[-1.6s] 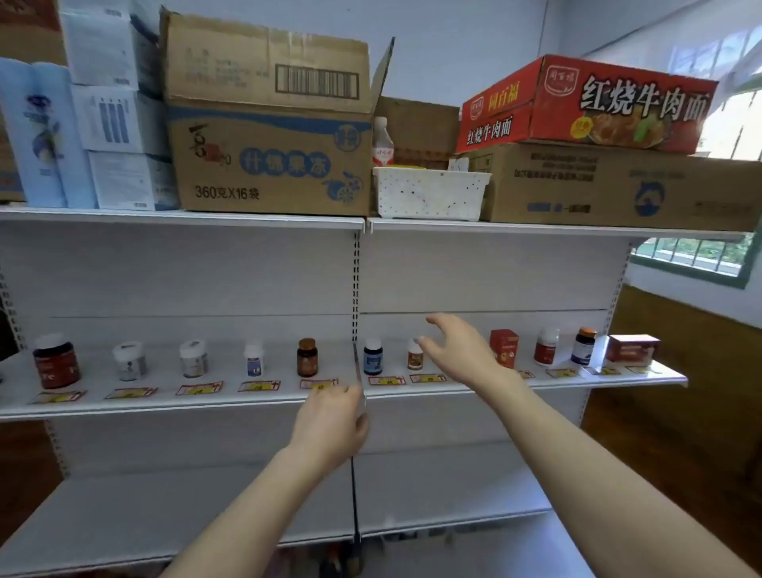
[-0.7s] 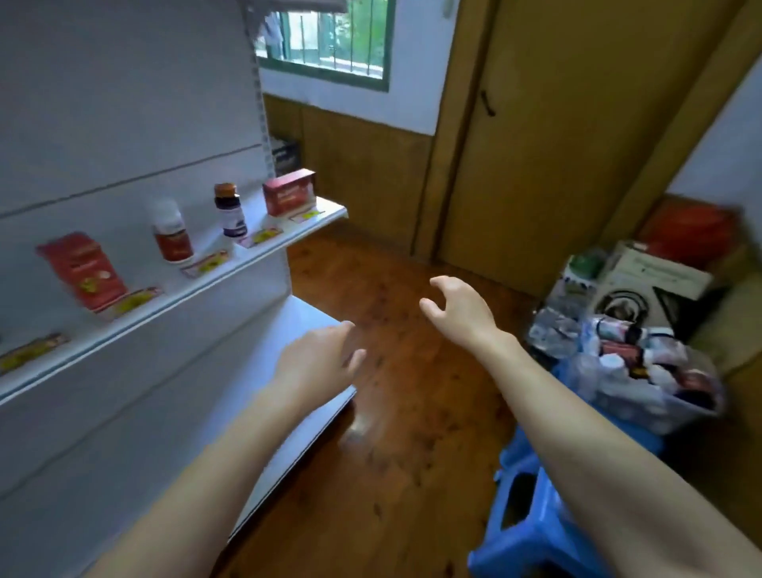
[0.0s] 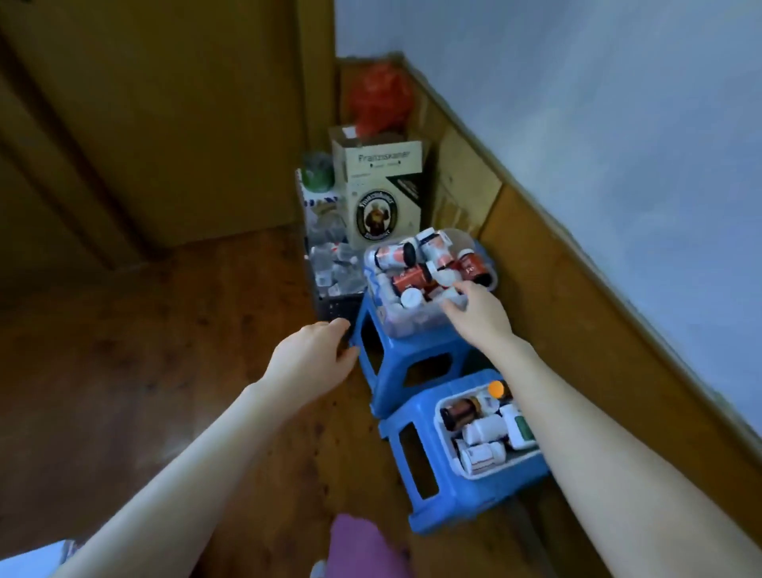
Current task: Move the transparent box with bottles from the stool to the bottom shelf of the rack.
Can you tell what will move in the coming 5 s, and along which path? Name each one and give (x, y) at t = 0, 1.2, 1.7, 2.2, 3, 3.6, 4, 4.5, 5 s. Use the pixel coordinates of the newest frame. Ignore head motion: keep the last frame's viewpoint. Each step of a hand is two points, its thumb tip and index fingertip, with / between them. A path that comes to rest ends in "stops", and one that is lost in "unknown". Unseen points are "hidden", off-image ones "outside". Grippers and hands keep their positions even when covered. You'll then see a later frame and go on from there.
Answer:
transparent box of bottles with blue handles: (426, 282) (425, 276) (423, 278) (415, 268) (368, 279) (241, 496) outside outside hidden
left hand: (359, 334)/(352, 311) (416, 236)/(416, 236) (408, 241)/(414, 238) (386, 237)/(393, 228) (301, 269)/(306, 252) outside/(93, 546) outside unknown
right hand: (444, 296)/(451, 283) (450, 297)/(470, 299) (452, 304)/(472, 300) (458, 287)/(473, 275) (424, 254)/(432, 235) (310, 397)/(300, 356) outside/(146, 577) outside unknown

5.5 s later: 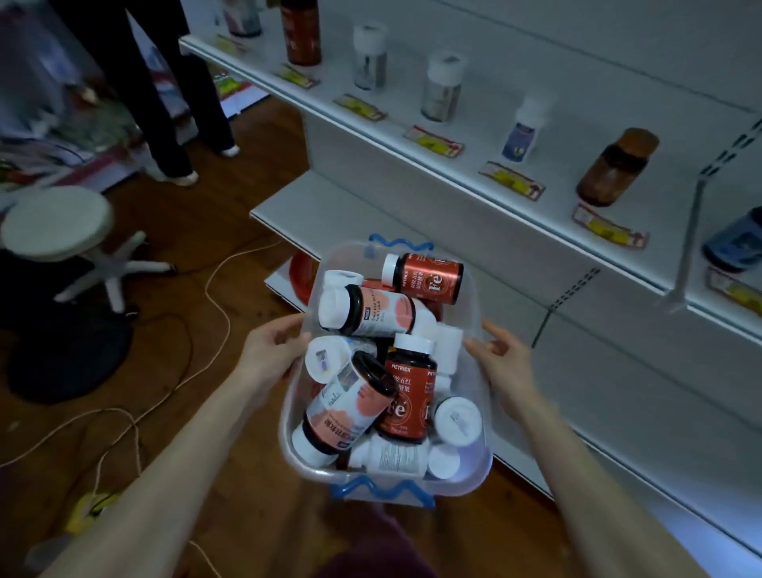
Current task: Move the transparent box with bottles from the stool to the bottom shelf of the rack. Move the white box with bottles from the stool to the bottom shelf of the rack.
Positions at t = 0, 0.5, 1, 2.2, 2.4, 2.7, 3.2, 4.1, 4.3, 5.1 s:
transparent box of bottles with blue handles: (387, 369) (334, 264) (365, 251) (396, 230) (390, 231) (390, 231) (390, 231) hidden hidden hidden
left hand: (312, 335)/(312, 315) (287, 236)/(291, 226) (337, 223)/(338, 218) (359, 204)/(365, 206) (344, 212)/(342, 218) (342, 243)/(340, 249) (471, 331)/(458, 337) outside unknown
right hand: (467, 339)/(482, 320) (405, 266)/(426, 259) (423, 261)/(440, 257) (446, 239)/(461, 238) (446, 252)/(451, 256) (447, 273)/(450, 282) (611, 412)/(607, 424) unknown

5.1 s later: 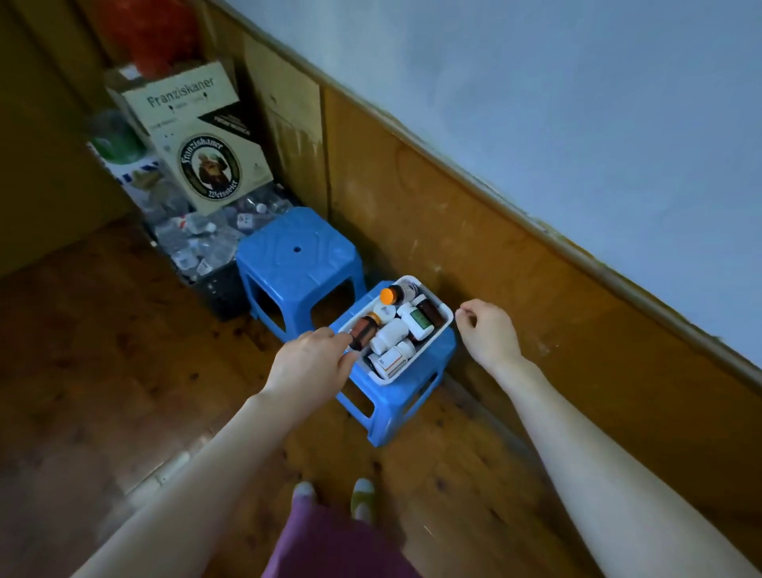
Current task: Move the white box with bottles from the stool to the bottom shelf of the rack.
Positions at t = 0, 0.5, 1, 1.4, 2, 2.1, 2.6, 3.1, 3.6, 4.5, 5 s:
white box of bottles with gray handles: (394, 329) (394, 329) (395, 329) (394, 329) (373, 291) (366, 278) (336, 260) (236, 480) outside hidden outside
left hand: (359, 337)/(355, 324) (361, 305)/(355, 303) (374, 309)/(376, 299) (369, 311)/(377, 302) (342, 278)/(350, 264) (332, 266)/(339, 251) (282, 271)/(280, 248) outside/(122, 541) unknown
right hand: (462, 305)/(460, 304) (434, 338)/(444, 334) (421, 343)/(429, 343) (421, 344)/(419, 337) (413, 299)/(413, 286) (409, 283)/(408, 269) (385, 236)/(371, 217) (277, 396)/(254, 393) outside unknown

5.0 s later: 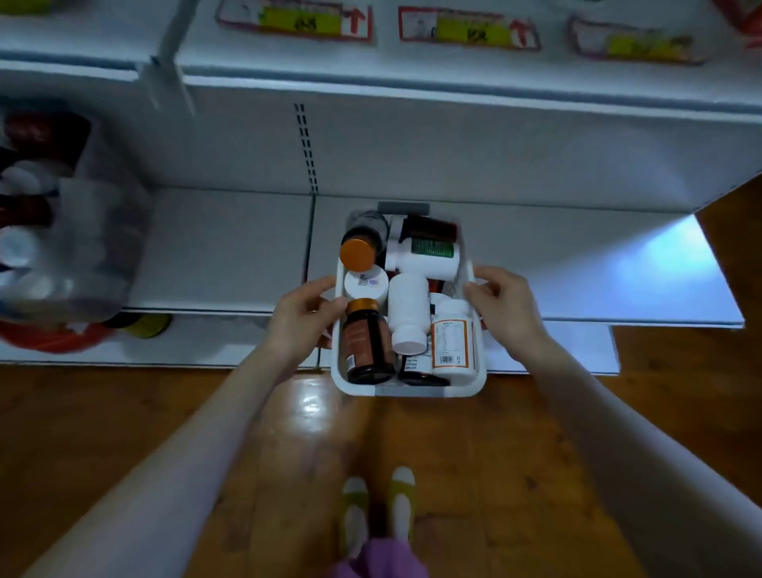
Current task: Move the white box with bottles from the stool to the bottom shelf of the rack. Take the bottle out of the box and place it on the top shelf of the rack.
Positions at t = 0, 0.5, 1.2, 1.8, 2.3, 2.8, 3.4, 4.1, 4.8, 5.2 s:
white box of bottles with gray handles: (407, 300) (405, 262) (407, 231) stops
brown bottle with gold cap and copper label: (366, 342) (366, 342) (366, 342) (366, 342) (378, 250) (378, 250) (379, 236) (365, 305) (339, 254) (215, 125)
white bottle with orange and green label: (452, 340) (452, 340) (452, 340) (452, 340) (434, 253) (433, 254) (432, 256) (440, 330) (527, 236) (487, 150)
left hand: (345, 294)/(351, 275) (362, 254)/(358, 242) (367, 224)/(364, 215) (363, 221)/(350, 213) (409, 253)/(368, 245) (400, 252)/(368, 235) (398, 243)/(373, 221) (388, 307)/(349, 282) (366, 266)/(232, 157) unknown
right hand: (465, 279)/(456, 272) (450, 246)/(453, 236) (448, 218)/(451, 210) (453, 223)/(452, 222) (406, 253)/(445, 243) (421, 254)/(444, 240) (423, 259)/(441, 235) (425, 342)/(453, 301) (650, 341)/(565, 160) unknown

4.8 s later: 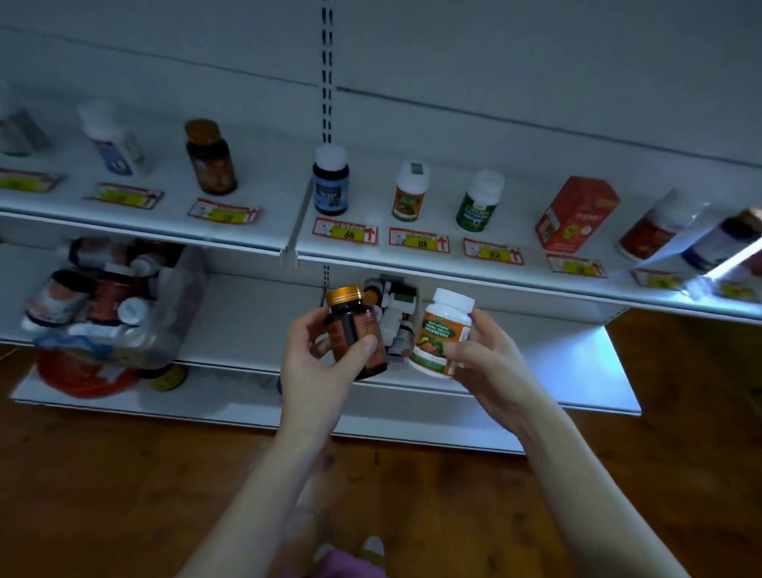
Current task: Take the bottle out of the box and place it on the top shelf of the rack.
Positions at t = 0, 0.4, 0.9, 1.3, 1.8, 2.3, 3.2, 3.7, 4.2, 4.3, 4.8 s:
brown bottle with gold cap and copper label: (355, 334) (323, 290) (360, 251) (369, 239) (366, 241) (369, 233) (177, 188) (203, 195) (218, 187) (235, 173) (255, 168)
white bottle with orange and green label: (442, 333) (415, 299) (457, 212) (452, 185) (441, 198) stops
left hand: (370, 339)/(335, 305) (339, 294)/(298, 258) (376, 252)/(339, 214) (387, 237)/(353, 204) (384, 237)/(350, 206) (388, 232)/(359, 196) (175, 204)/(157, 189) (211, 215)/(172, 181) (216, 210)/(191, 183) (204, 215)/(183, 194) (197, 251)/(183, 235)
right hand: (438, 362)/(433, 311) (400, 296)/(394, 279) (442, 214)/(460, 190) (443, 193)/(450, 151) (433, 207)/(440, 169) (423, 169)/(428, 132) (167, 131)/(152, 117) (181, 142)/(191, 135) (193, 136)/(196, 127) (214, 132)/(217, 124) (236, 138)/(239, 129)

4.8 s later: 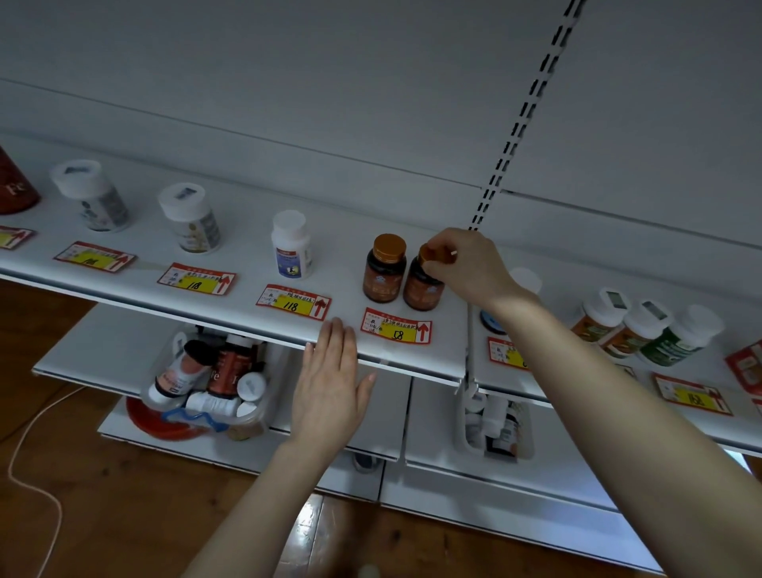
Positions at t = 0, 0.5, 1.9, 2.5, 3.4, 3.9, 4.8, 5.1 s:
brown bottle with gold cap and copper label: (425, 280) (423, 280) (441, 291) stops
dark bottle with orange cap and purple-white label: (479, 379) (479, 379) (479, 379) (479, 379) (479, 379) (481, 379) (565, 543) (600, 558)
plain white bottle: (494, 415) (494, 415) (494, 415) (495, 414) (506, 435) (507, 441) (592, 549) (619, 525)
left hand: (370, 374)/(344, 344) (370, 377)/(343, 340) (547, 532)/(515, 498) (481, 451)/(459, 439) (480, 394)/(459, 370) (484, 388)/(469, 373) (577, 535)/(556, 510) (612, 538)/(580, 509)
right hand: (425, 259)/(423, 246) (423, 258)/(423, 247) (605, 474)/(596, 455) (497, 429)/(506, 415) (517, 444)/(521, 425) (522, 451)/(525, 429) (620, 559)/(612, 535) (674, 562)/(650, 513)

